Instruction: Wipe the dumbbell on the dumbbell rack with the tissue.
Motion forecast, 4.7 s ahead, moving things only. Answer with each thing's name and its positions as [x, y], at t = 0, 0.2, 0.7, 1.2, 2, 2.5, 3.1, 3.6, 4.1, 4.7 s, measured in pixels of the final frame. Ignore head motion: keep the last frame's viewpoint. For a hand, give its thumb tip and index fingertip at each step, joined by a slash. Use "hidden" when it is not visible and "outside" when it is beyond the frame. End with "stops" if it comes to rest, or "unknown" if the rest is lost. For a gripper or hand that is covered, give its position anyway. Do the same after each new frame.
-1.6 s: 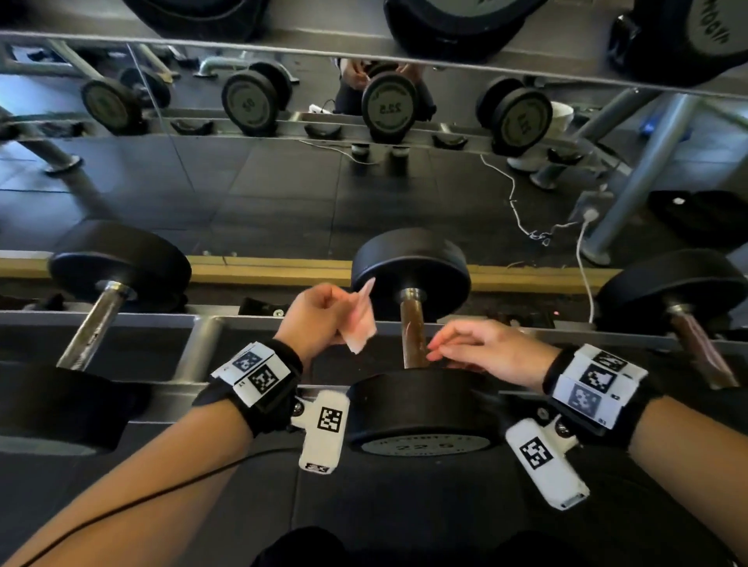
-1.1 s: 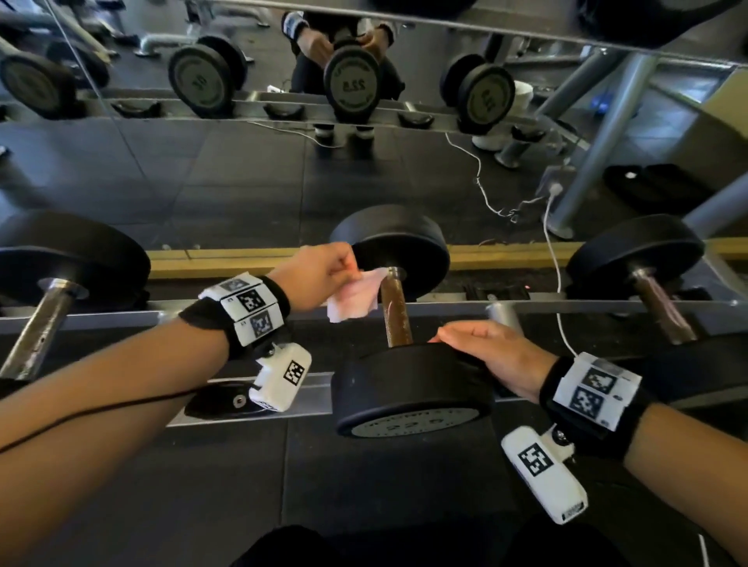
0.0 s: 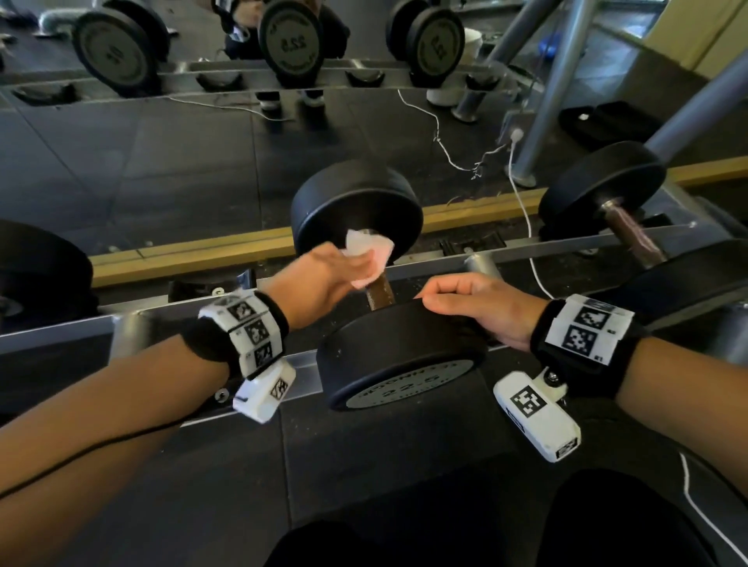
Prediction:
pale pink tissue: [367, 256] [369, 267] [332, 291] [348, 295] [360, 279] [376, 256] [341, 261] [380, 276] [375, 257] [340, 255]
left hand: [367, 279]/[380, 270] [344, 290]/[371, 271] [322, 270]/[329, 290] [355, 285]/[373, 279] [354, 293]/[383, 287] [358, 268]/[386, 254] [326, 241]/[346, 230] [369, 302]/[396, 288] [352, 272]/[389, 244] [343, 260]/[362, 247]
right hand: [424, 300]/[413, 309] [423, 299]/[412, 308] [425, 296]/[409, 308] [426, 298]/[410, 308] [426, 296]/[410, 307] [422, 297]/[413, 308] [408, 292]/[418, 318] stops

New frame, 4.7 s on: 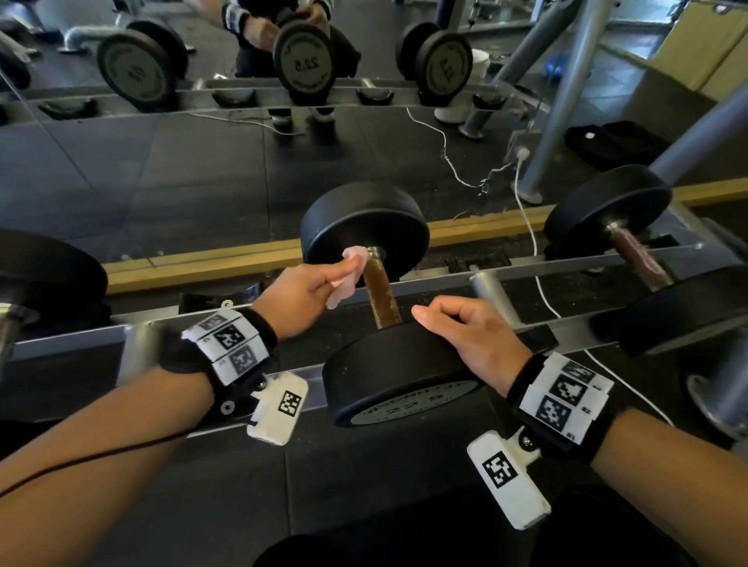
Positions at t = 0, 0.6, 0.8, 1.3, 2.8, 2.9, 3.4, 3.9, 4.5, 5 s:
pale pink tissue: [348, 274] [335, 283] [366, 290] [324, 297] [352, 309] [352, 318] [348, 314] outside outside outside
left hand: [351, 279]/[369, 266] [339, 273]/[351, 252] [369, 303]/[392, 285] [308, 286]/[321, 262] [351, 296]/[372, 296] [349, 303]/[370, 306] [345, 299]/[363, 308] unknown
right hand: [414, 309]/[423, 338] [413, 308]/[419, 338] [415, 310]/[418, 337] [415, 310]/[422, 340] [416, 308]/[426, 338] [419, 308]/[425, 339] [414, 328]/[418, 337] outside outside outside

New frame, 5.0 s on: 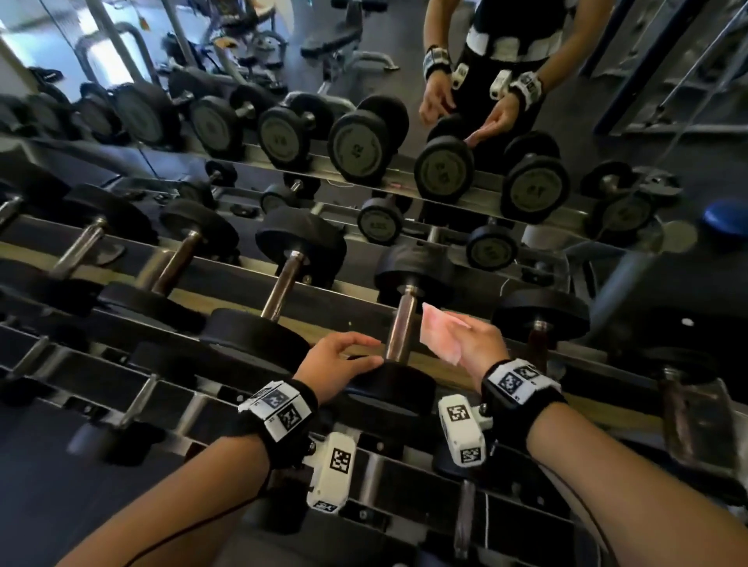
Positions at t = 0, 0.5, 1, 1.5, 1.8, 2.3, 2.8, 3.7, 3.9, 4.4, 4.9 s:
pale pink tissue: [442, 332] [426, 321] [436, 320] [415, 349] [423, 314] [429, 329] [409, 338] [387, 332] [397, 302] [389, 329] [397, 309]
right hand: [441, 323]/[436, 319] [422, 316]/[416, 309] [427, 313]/[422, 312] [405, 353]/[398, 353] [417, 309]/[408, 300] [421, 328]/[414, 324] [420, 356]/[393, 348] [415, 351]/[376, 352] [433, 318]/[386, 316] [428, 346]/[382, 340] [425, 334]/[391, 327]

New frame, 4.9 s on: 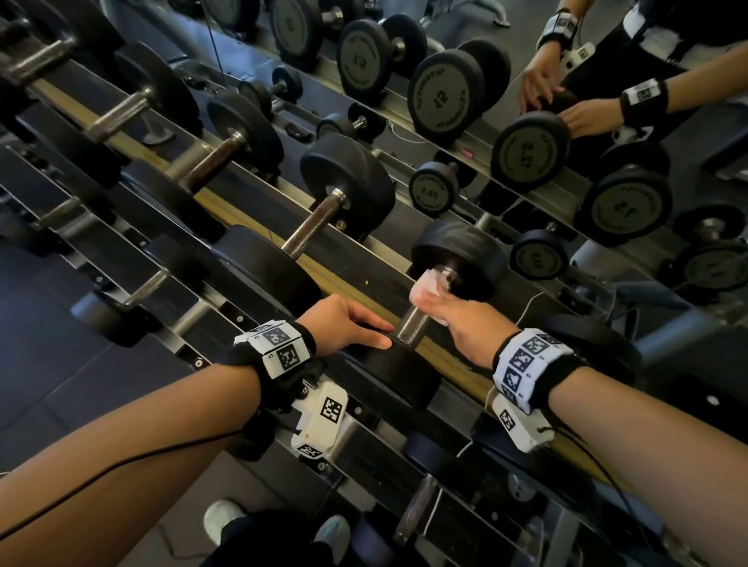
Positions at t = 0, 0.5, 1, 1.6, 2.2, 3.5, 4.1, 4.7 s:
pale pink tissue: [429, 289] [425, 298] [456, 326] [448, 316] [458, 314] [445, 314] [448, 290] [448, 279]
right hand: [450, 326]/[416, 306] [445, 335]/[414, 308] [468, 315]/[468, 297] [449, 300]/[436, 299] [455, 301]/[443, 302] [433, 321]/[422, 309] [437, 315]/[425, 289] [445, 295]/[429, 274]

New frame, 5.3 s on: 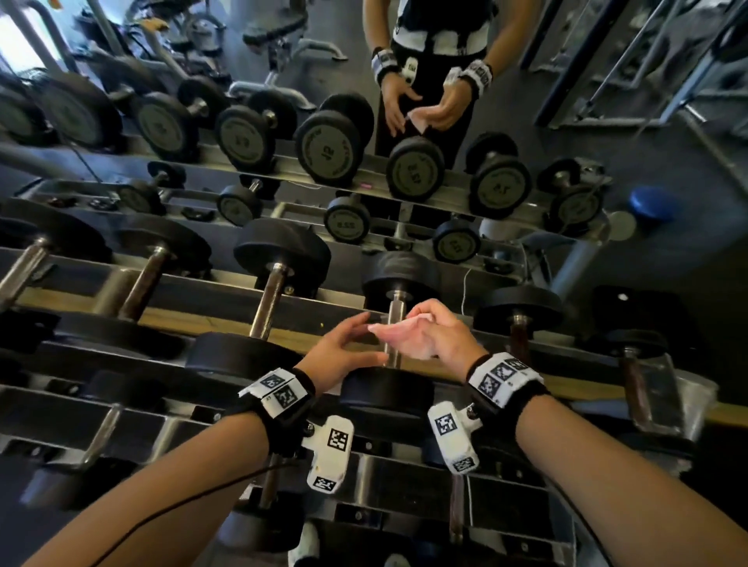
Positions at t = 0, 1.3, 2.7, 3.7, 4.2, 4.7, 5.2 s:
pale pink tissue: [406, 336] [376, 323] [375, 338] [367, 320] [381, 338] [380, 328] [380, 346]
left hand: [383, 362]/[372, 321] [373, 329]/[387, 321] [384, 328]/[384, 323] [360, 317]/[374, 308] [387, 341]/[396, 340] [389, 321]/[398, 328] [383, 351]/[394, 350]
right hand: [418, 324]/[411, 322] [400, 378]/[397, 368] stops

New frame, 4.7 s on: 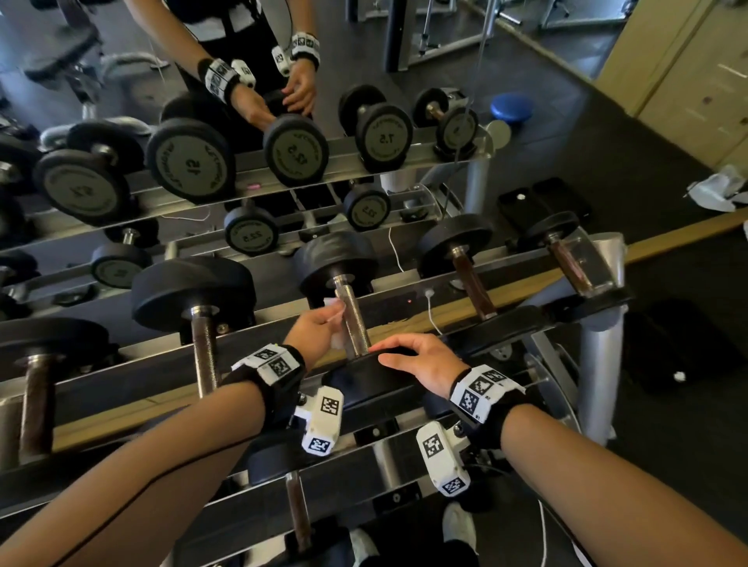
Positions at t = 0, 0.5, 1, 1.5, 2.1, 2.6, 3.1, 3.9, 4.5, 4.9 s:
pale pink tissue: [335, 321] [345, 339] [344, 345] [442, 298] [513, 281] [497, 267] [452, 263] [477, 306] [481, 306] [470, 269]
left hand: [341, 310]/[353, 312] [350, 342]/[359, 336] [323, 335]/[343, 335] [416, 287]/[431, 280] [498, 275]/[495, 289] [483, 256]/[493, 263] [449, 252]/[453, 250] [483, 300]/[486, 305] [489, 300]/[489, 304] [475, 272]/[478, 270]
right hand: [380, 360]/[371, 351] [379, 359]/[370, 351] [376, 361]/[369, 349] [457, 291]/[455, 284] [517, 269]/[528, 256] [502, 281]/[498, 271] [514, 310]/[508, 298] [521, 314]/[517, 304] stops

